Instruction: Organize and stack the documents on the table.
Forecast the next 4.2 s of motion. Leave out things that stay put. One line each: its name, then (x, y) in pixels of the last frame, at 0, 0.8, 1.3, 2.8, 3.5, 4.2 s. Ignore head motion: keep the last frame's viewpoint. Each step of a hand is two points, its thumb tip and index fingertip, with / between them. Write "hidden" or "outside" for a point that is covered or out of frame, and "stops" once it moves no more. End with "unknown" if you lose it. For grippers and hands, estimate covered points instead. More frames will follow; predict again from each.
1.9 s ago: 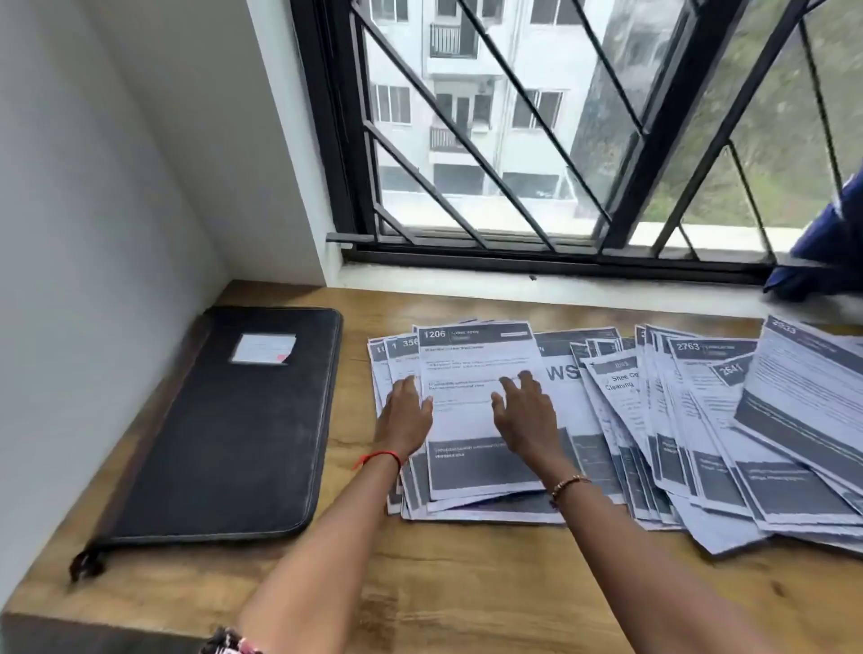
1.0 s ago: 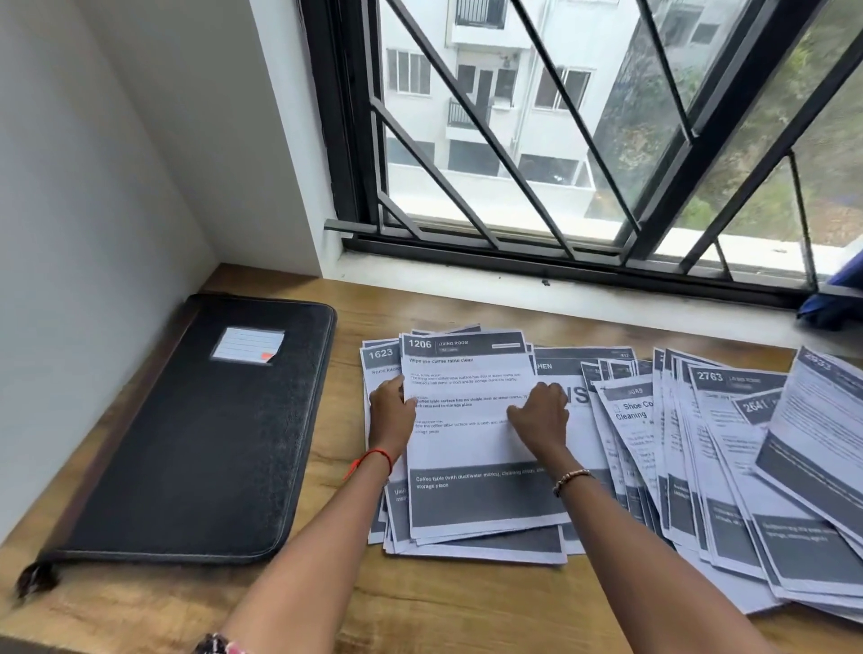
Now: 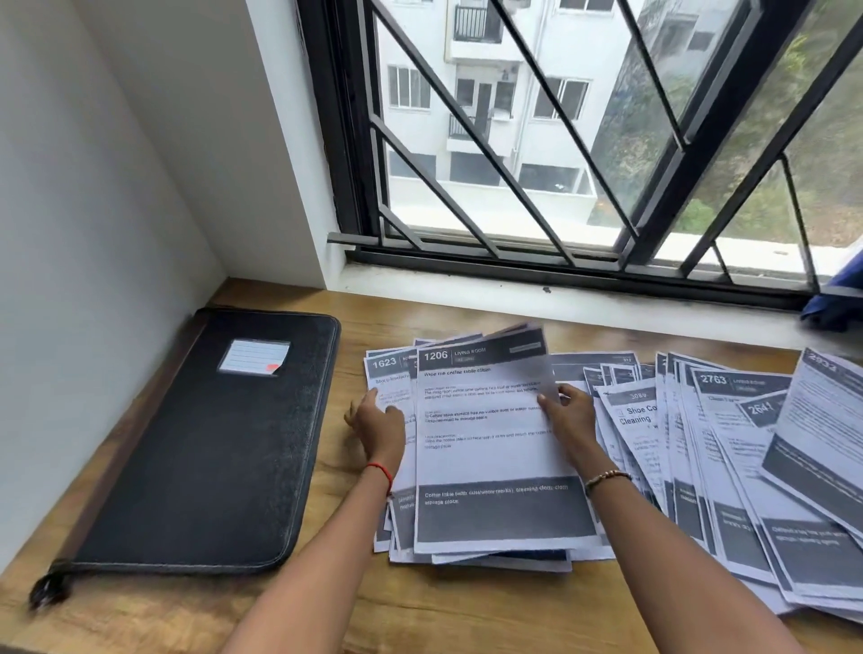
stack of printed sheets headed 1206: (494, 442) (465, 439) (473, 428) (505, 460) (519, 473) (533, 477)
left hand: (386, 414)/(381, 394) (378, 406)/(378, 406) (397, 372)/(394, 373) (409, 400)/(411, 416) (439, 389)/(424, 394) (435, 400)/(414, 375)
right hand: (539, 397)/(538, 394) (514, 396)/(512, 390) (522, 393)/(520, 381) (550, 425)/(551, 424) (568, 442)/(566, 432) (583, 448)/(588, 445)

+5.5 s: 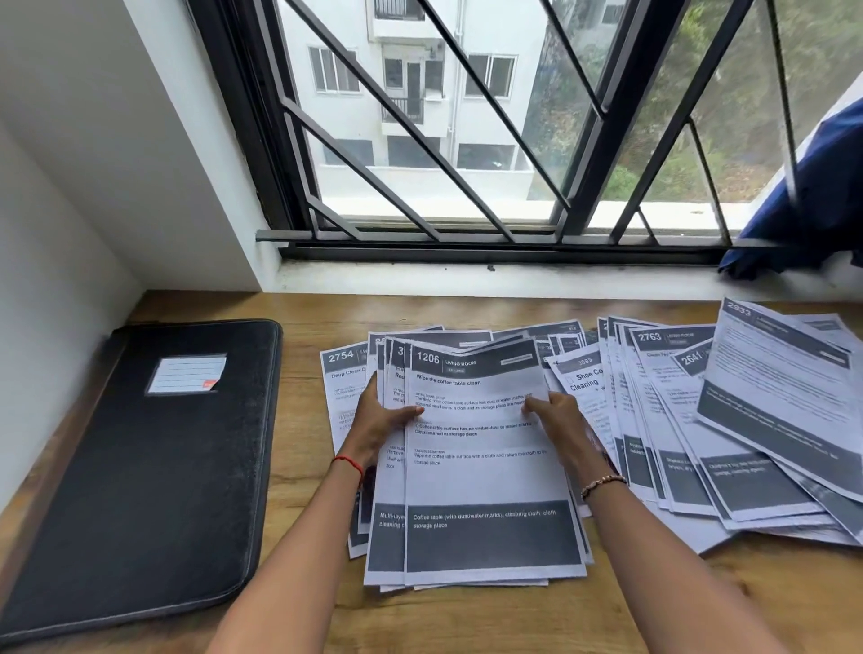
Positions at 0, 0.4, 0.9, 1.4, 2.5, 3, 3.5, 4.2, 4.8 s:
stack of printed sheets headed 1206: (483, 456) (474, 447) (497, 437) (486, 441) (464, 421) (438, 437) (391, 438) (408, 424) (414, 378)
left hand: (423, 414)/(406, 381) (410, 395)/(421, 375) (399, 378)/(385, 367) (387, 393)/(384, 388) (349, 401)/(334, 391) (372, 391)/(369, 379) (331, 398)/(325, 377) (365, 392)/(357, 378) (374, 348)/(361, 329)
right hand: (520, 407)/(528, 412) (504, 392)/(508, 378) (537, 409)/(542, 383) (529, 408)/(533, 387) (509, 393)/(508, 370) (478, 404)/(470, 385) (432, 396)/(448, 379) (445, 370)/(457, 354) (461, 340)/(475, 322)

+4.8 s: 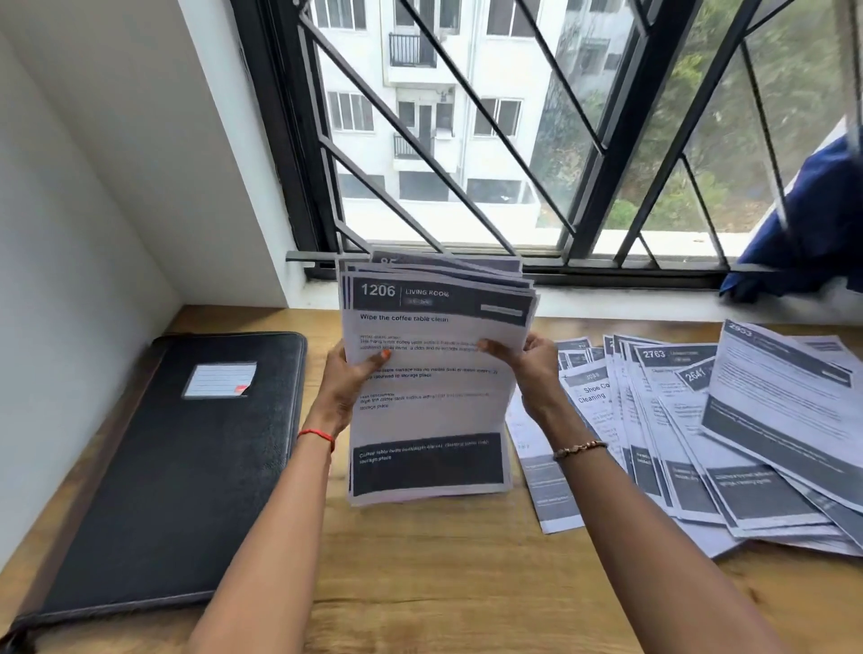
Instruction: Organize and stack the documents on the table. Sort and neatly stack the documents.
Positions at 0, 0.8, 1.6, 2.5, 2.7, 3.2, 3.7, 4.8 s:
stack of printed sheets headed 1206: (433, 380) (431, 365) (439, 335) (437, 443) (434, 442) (430, 439) (417, 449) (459, 418)
left hand: (399, 350)/(385, 336) (402, 353)/(398, 328) (408, 363)/(408, 350) (374, 418)/(383, 402) (372, 417)/(381, 405) (368, 416)/(376, 393) (367, 405)/(356, 398) (718, 405)/(704, 386)
right hand: (476, 347)/(489, 331) (473, 338)/(488, 311) (469, 351)/(477, 354) (476, 398)/(501, 379) (472, 398)/(497, 378) (472, 400)/(495, 375) (468, 406)/(478, 393) (809, 432)/(817, 434)

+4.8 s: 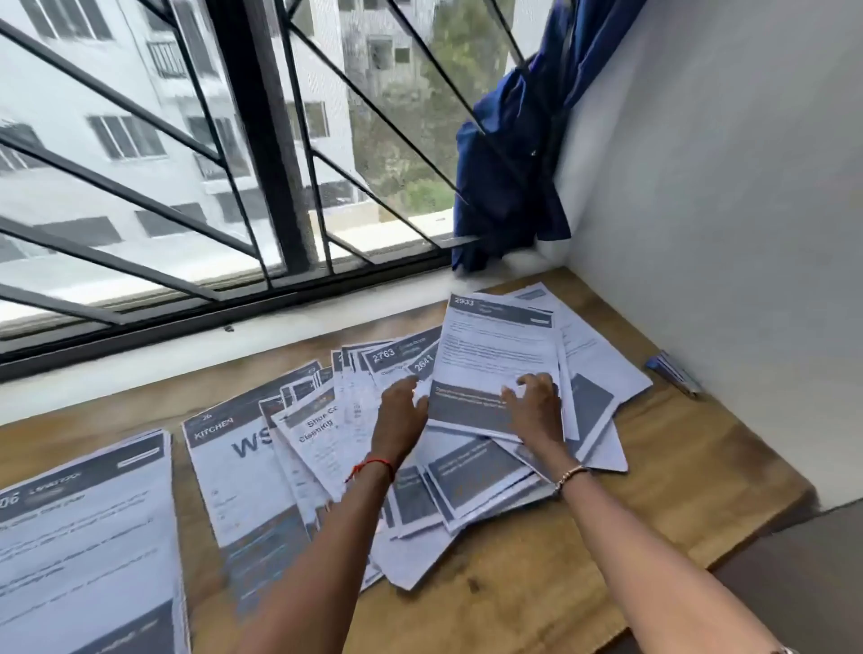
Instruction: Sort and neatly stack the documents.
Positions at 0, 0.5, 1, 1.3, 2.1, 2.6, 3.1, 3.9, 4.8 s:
bundle of printed sheets including 2933: (496, 364) (501, 366) (534, 366) (539, 365) (547, 317) (498, 369) (493, 381) (460, 387) (331, 457)
printed sheet headed 2763: (431, 438) (431, 438) (431, 438) (431, 438) (431, 438) (431, 438) (431, 438) hidden (461, 419)
left hand: (425, 396)/(417, 379) (440, 395)/(439, 391) (447, 385)/(444, 391) (454, 385)/(447, 381) (452, 390)/(458, 385) (439, 388)/(439, 389) (406, 356)/(414, 359) (413, 388)/(386, 349) (264, 456)/(253, 417)
right hand: (505, 391)/(517, 388) (530, 387)/(558, 374) (585, 376)/(594, 369) (592, 377)/(596, 373) (586, 346)/(582, 341) (557, 371)/(551, 370) (549, 373)/(543, 376) (511, 363)/(502, 366) (461, 383)/(500, 366)

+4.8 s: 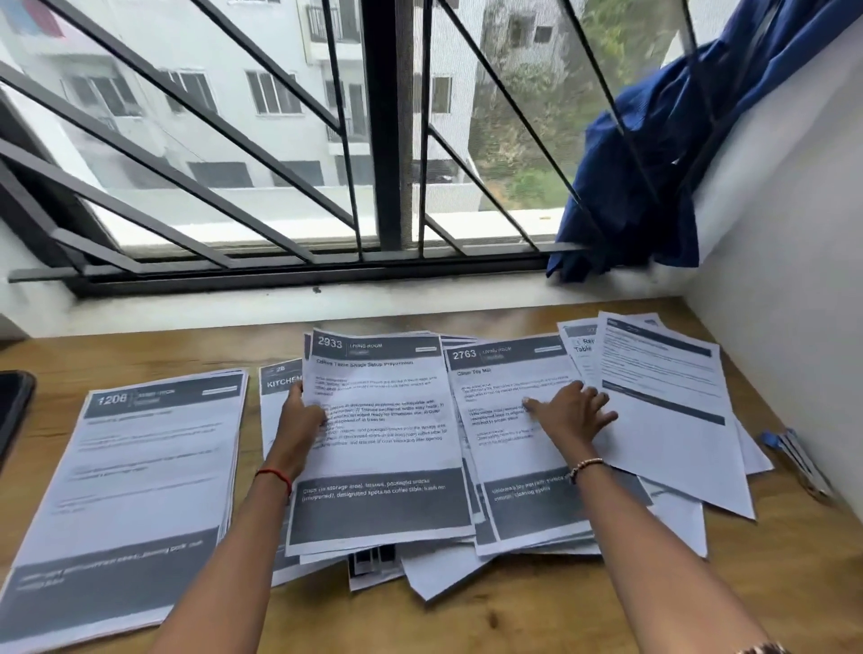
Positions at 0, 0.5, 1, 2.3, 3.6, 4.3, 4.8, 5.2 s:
bundle of printed sheets including 2933: (380, 438) (374, 445) (354, 443) (309, 464) (295, 450) (293, 462) (292, 466) (304, 462)
printed sheet headed 2763: (519, 438) (522, 440) (529, 440) (396, 445) (284, 441) (286, 459) (286, 463) (298, 458)
printed sheets headed 2384: hidden hidden hidden (506, 439) (506, 439) (491, 439) (484, 444) (479, 442)
left hand: (321, 421)/(319, 381) (316, 426)/(323, 401) (300, 422)/(296, 392) (294, 403)/(293, 386) (207, 453)/(207, 416) (202, 464)/(206, 422) (202, 462)/(207, 419) (216, 460)/(220, 417)
right hand: (527, 400)/(576, 394) (540, 405)/(576, 411) (487, 398)/(514, 386) (333, 393)/(336, 418) (418, 422)/(443, 406) (415, 403)/(422, 400) (402, 408)/(413, 403) (414, 399)/(420, 397)

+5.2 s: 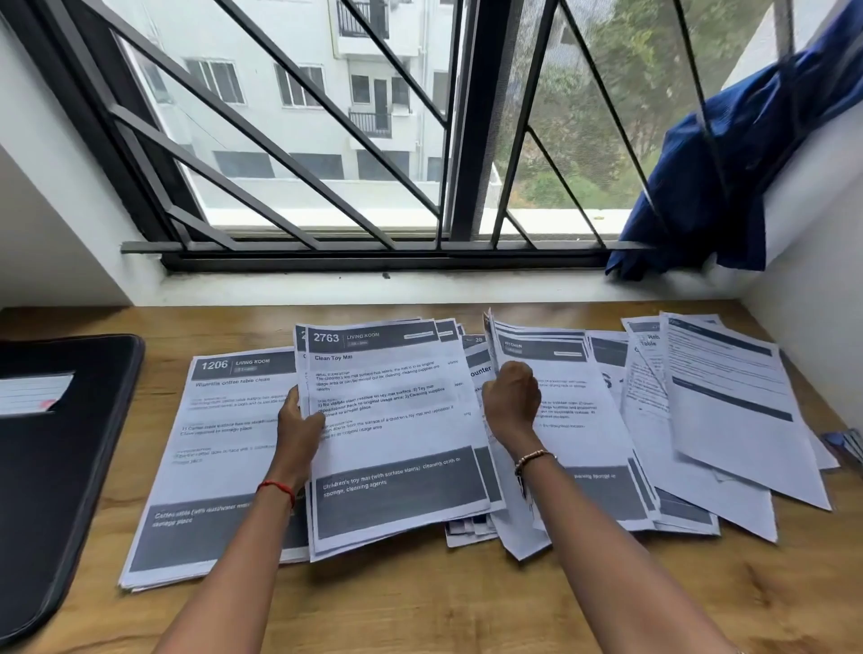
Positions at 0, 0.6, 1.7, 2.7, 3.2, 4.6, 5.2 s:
bundle of printed sheets including 2933: (394, 432) (380, 441) (321, 461) (336, 438) (362, 444) (352, 461) (324, 382)
printed sheets headed 2384: (566, 421) (476, 411) (395, 418) (372, 433) (358, 448) (348, 472) (313, 399)
left hand: (319, 424)/(318, 386) (313, 423)/(309, 389) (307, 407)/(309, 393) (288, 418)/(286, 395) (316, 424)/(303, 393) (311, 423)/(273, 381) (268, 349)/(254, 323)
right hand: (501, 379)/(503, 378) (413, 405)/(409, 384) (327, 461)/(313, 439) (342, 380)/(329, 378) (332, 441)/(322, 423) (409, 378)/(411, 391) (375, 357)/(382, 339)

